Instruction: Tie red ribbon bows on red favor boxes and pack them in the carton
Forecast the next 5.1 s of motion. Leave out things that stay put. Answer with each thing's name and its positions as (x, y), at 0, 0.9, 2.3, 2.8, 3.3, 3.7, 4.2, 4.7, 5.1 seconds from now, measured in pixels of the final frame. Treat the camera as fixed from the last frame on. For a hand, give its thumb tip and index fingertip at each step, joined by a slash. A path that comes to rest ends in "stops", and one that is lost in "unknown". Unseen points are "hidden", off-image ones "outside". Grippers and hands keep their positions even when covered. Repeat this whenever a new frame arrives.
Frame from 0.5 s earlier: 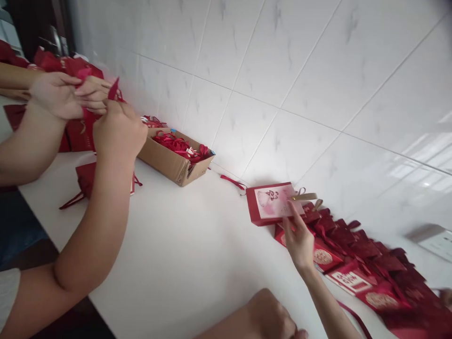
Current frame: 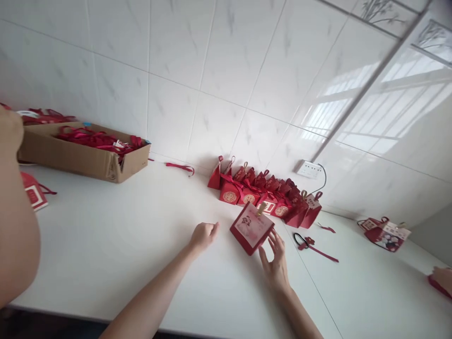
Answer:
red favor box with pink card and gold loop: (215, 193) (243, 241) (268, 250) (263, 250) (271, 252) stops
left hand: (218, 222)/(212, 239) (244, 219)/(240, 222) (262, 228)/(267, 228) unknown

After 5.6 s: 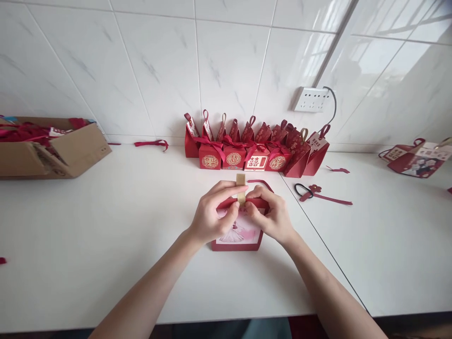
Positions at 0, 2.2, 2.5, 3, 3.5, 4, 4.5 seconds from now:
left hand: (237, 202)/(252, 190) (232, 201)/(239, 193) (234, 201)/(241, 194) stops

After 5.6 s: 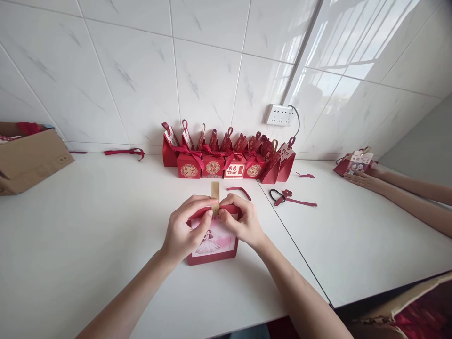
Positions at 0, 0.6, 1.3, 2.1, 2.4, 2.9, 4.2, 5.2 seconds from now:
red favor box with pink card and gold loop: (213, 238) (213, 239) (214, 238) (212, 238) (213, 238) (212, 238) (210, 251) outside
left hand: (209, 210)/(219, 205) (210, 210)/(216, 204) (210, 210)/(216, 204) (210, 211)/(218, 204) (210, 211)/(219, 205) (211, 212)/(220, 205) (212, 218)/(219, 206) outside/(319, 337)
right hand: (221, 211)/(221, 215) (220, 211)/(221, 212) (220, 211)/(221, 213) (221, 212)/(222, 215) (221, 212)/(222, 215) (221, 210)/(222, 215) (222, 219)/(234, 205) outside

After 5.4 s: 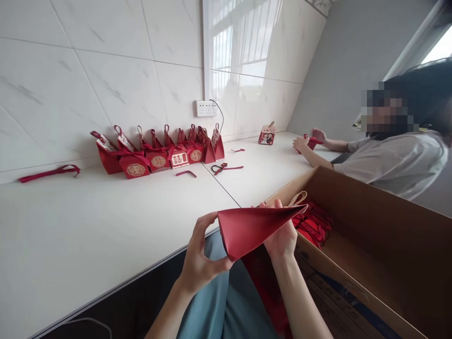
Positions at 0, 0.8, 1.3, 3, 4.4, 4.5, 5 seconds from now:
red favor box with pink card and gold loop: (253, 230) (259, 231) (246, 228) (317, 240) (365, 230) (366, 230) (357, 228)
left hand: (234, 254)/(219, 216) (244, 256)/(227, 210) (216, 202)/(226, 204) unknown
right hand: (283, 210)/(275, 204) (285, 213)/(269, 213) (277, 223)/(271, 226) (354, 249)/(353, 250) (388, 239)/(391, 240) (388, 239)/(393, 240) (386, 232)/(387, 240)

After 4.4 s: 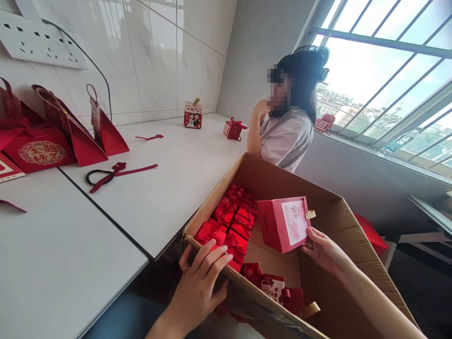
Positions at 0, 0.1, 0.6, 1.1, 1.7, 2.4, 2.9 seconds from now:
red favor box with pink card and gold loop: (284, 223) (285, 224) (280, 229) (279, 240) (294, 232) (301, 230) (292, 233)
right hand: (300, 229)/(301, 228) (300, 230)/(302, 229) (302, 231)/(301, 235) (299, 235)/(307, 249) (324, 232)/(316, 232) (327, 227)/(315, 225) (322, 227)/(313, 229)

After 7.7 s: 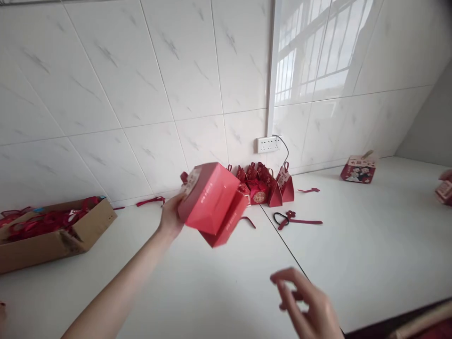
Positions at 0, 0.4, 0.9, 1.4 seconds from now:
red triangular favor box with illustrated tag: (227, 223) (267, 311) (247, 250) (241, 254)
red triangular favor box with illustrated tag: (208, 198) (246, 258) (307, 249) (369, 249)
left hand: (186, 191)/(191, 188) (228, 217)/(229, 223) (234, 220)/(236, 226) (227, 229)/(230, 229)
right hand: (282, 281)/(276, 280) (318, 223)/(289, 233) (325, 253)/(309, 250) (388, 251)/(361, 251)

